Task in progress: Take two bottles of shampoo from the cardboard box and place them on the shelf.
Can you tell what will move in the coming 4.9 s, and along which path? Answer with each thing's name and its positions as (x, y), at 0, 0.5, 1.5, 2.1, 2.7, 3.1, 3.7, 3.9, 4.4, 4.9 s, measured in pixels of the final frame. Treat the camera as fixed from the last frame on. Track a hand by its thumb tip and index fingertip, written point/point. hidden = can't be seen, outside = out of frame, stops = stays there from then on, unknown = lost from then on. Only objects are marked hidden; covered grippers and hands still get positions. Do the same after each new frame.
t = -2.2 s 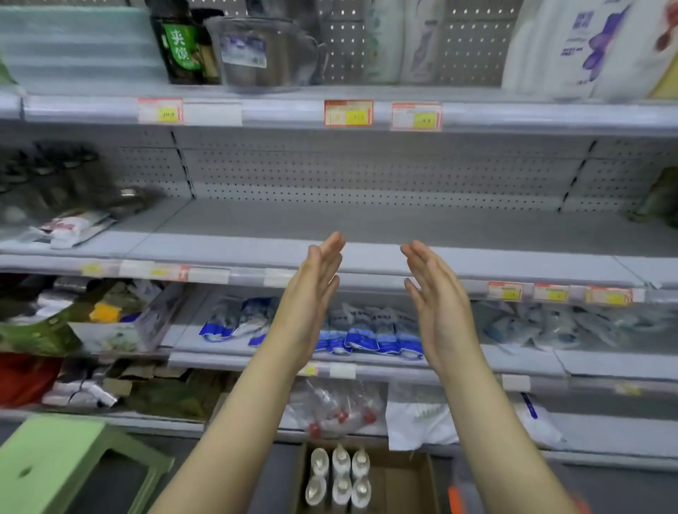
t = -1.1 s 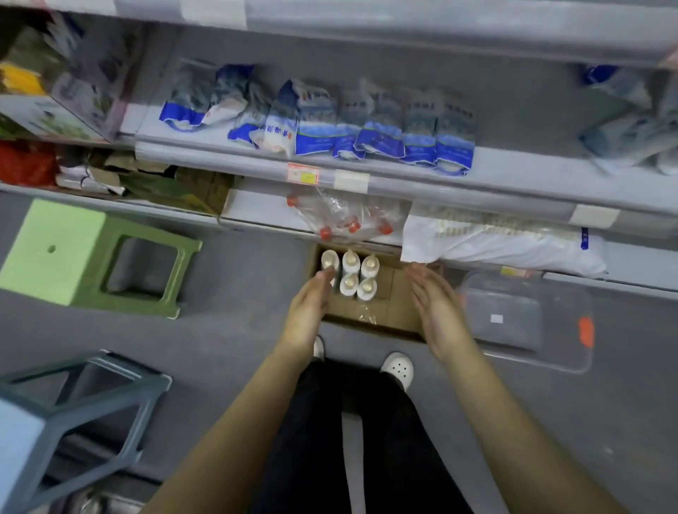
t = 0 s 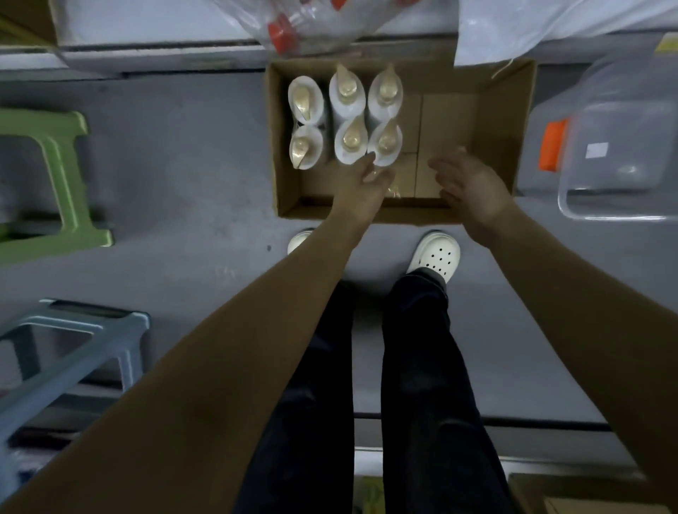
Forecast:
wrapped twin pack of white shampoo bottles: (386, 118) (386, 118) (418, 147) (420, 153) hidden hidden hidden hidden hidden hidden
left hand: (390, 172)/(389, 162) (408, 159)/(387, 130) (412, 152)/(394, 146) (397, 155)/(382, 138) unknown
right hand: (450, 150)/(430, 157) (452, 135)/(433, 140) (466, 163)/(472, 141) (429, 176)/(428, 122) unknown

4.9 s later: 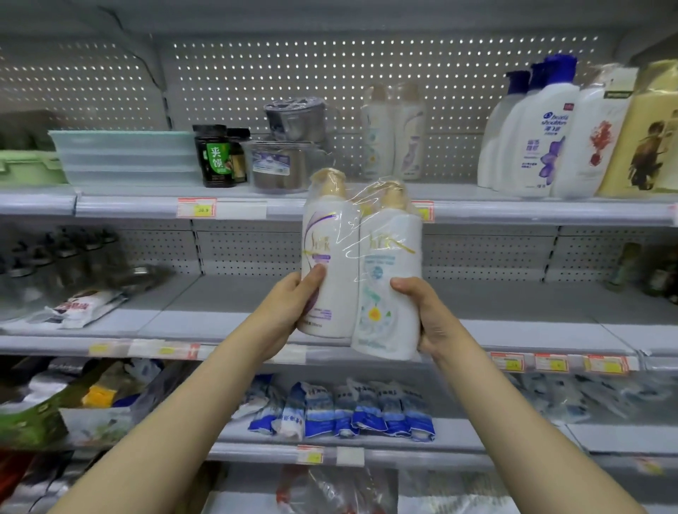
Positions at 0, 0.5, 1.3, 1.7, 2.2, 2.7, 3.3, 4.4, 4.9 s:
wrapped twin pack of white shampoo bottles: (360, 270) (327, 238) (418, 110) (407, 125) (393, 138) (398, 144) (395, 146) (391, 144) (388, 144)
left hand: (322, 265)/(333, 279) (290, 230)/(302, 233) (394, 136)/(386, 120) (388, 143)/(382, 126) (377, 149)/(374, 146) (382, 170)/(370, 148) (382, 168)/(361, 148) (377, 162)/(364, 151) (373, 165)/(366, 156)
right hand: (387, 289)/(366, 273) (353, 238)/(348, 236) (443, 127)/(441, 104) (425, 131)/(430, 108) (409, 144)/(416, 123) (411, 173)/(422, 148) (408, 172)/(420, 151) (400, 170)/(416, 153) (399, 171)/(410, 152)

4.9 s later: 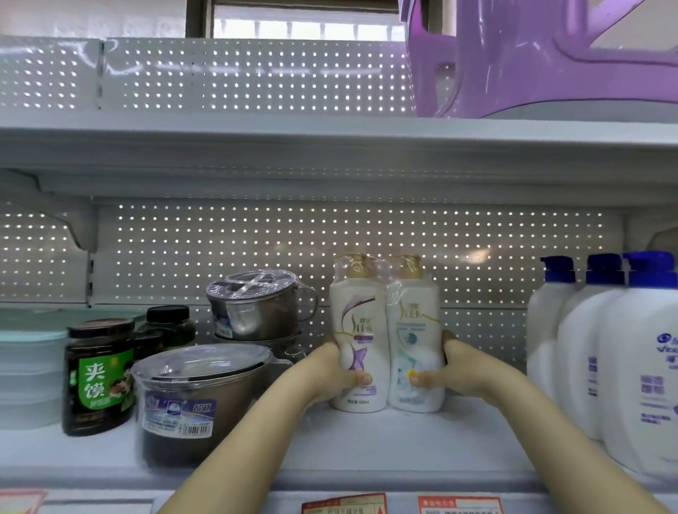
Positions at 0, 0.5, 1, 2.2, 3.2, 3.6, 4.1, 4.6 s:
left hand: (368, 377)/(355, 355) (371, 377)/(349, 348) (380, 349)/(344, 333) outside unknown
right hand: (408, 383)/(419, 346) (411, 385)/(423, 347) (446, 350)/(454, 326) outside unknown

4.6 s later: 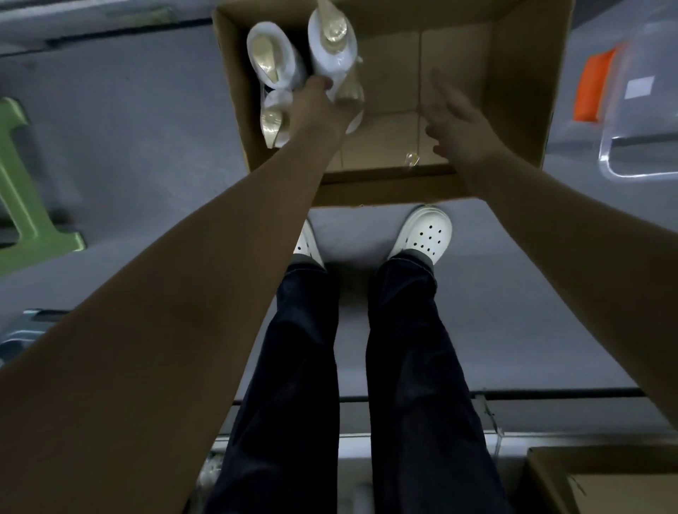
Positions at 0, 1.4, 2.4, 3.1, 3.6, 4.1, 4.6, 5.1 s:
wrapped twin pack of white shampoo bottles: (338, 74) (396, 133) (543, 68) hidden hidden hidden hidden hidden
left hand: (358, 92)/(331, 79) (367, 141)/(354, 122) (395, 124)/outside unknown
right hand: (424, 105)/(431, 74) (401, 165)/(423, 89) (538, 173)/(643, 11) unknown

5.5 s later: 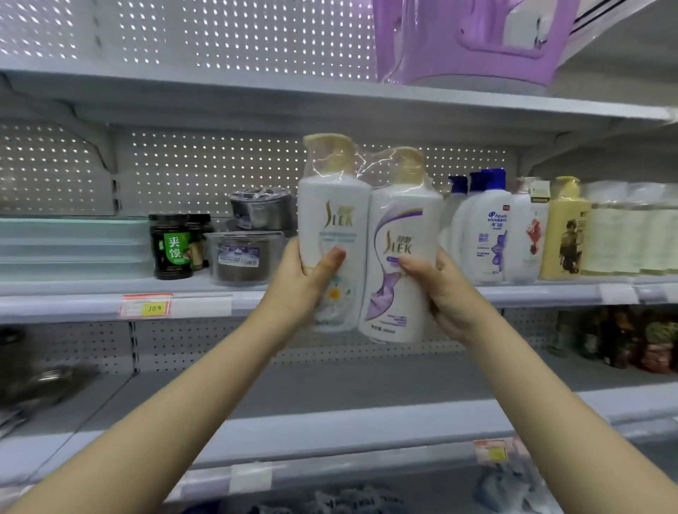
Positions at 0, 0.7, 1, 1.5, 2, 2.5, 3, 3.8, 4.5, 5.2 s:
wrapped twin pack of white shampoo bottles: (368, 249) (369, 217) (363, 233) (360, 238) (354, 238) stops
left hand: (343, 249)/(333, 241) (366, 226)/(352, 206) (364, 232)/(349, 224) (356, 254)/(339, 232) (346, 253)/(333, 229) (347, 254)/(334, 232) (348, 255)/(332, 231) (322, 223)/(313, 205) (358, 280)/(353, 264) (357, 480)/(350, 455)
right hand: (396, 261)/(388, 242) (400, 230)/(400, 208) (393, 233)/(391, 217) (381, 259)/(384, 225) (371, 259)/(378, 222) (373, 259)/(378, 226) (370, 259)/(379, 228) (383, 218)/(384, 202) (421, 279)/(411, 265) (411, 448)/(392, 441)

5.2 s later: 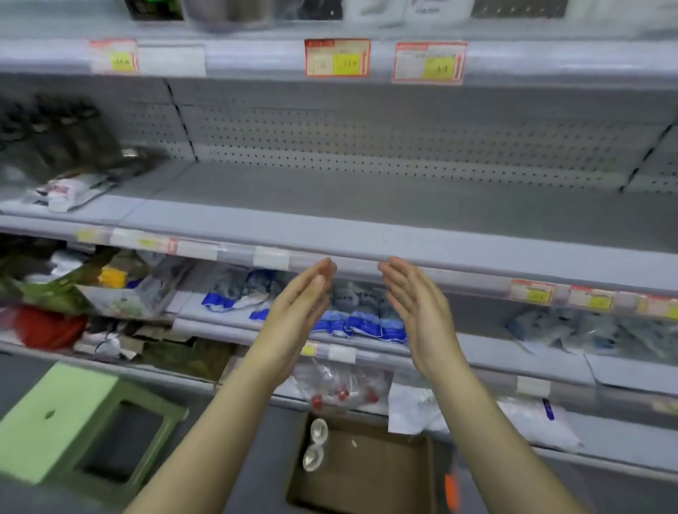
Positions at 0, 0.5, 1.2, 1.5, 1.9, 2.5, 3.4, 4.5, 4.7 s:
wrapped twin pack of white shampoo bottles: (316, 444) (316, 444) (316, 444) (316, 444) (316, 444) (316, 444) (316, 443) (336, 464) (347, 464)
left hand: (323, 280)/(331, 258) (281, 350)/(291, 338) (291, 438)/(295, 433) (295, 450)/(295, 441) (303, 465)/(300, 459) (319, 456)/(313, 452) (309, 453)/(308, 450) (312, 451)/(319, 459) (307, 453)/(310, 467)
right hand: (407, 268)/(387, 257) (358, 347)/(339, 343) (352, 421)/(340, 421) (348, 441)/(340, 441) (347, 450)/(342, 451) (351, 458)/(347, 460) (351, 454)/(347, 455) (339, 482)/(347, 457) (350, 470)/(352, 459)

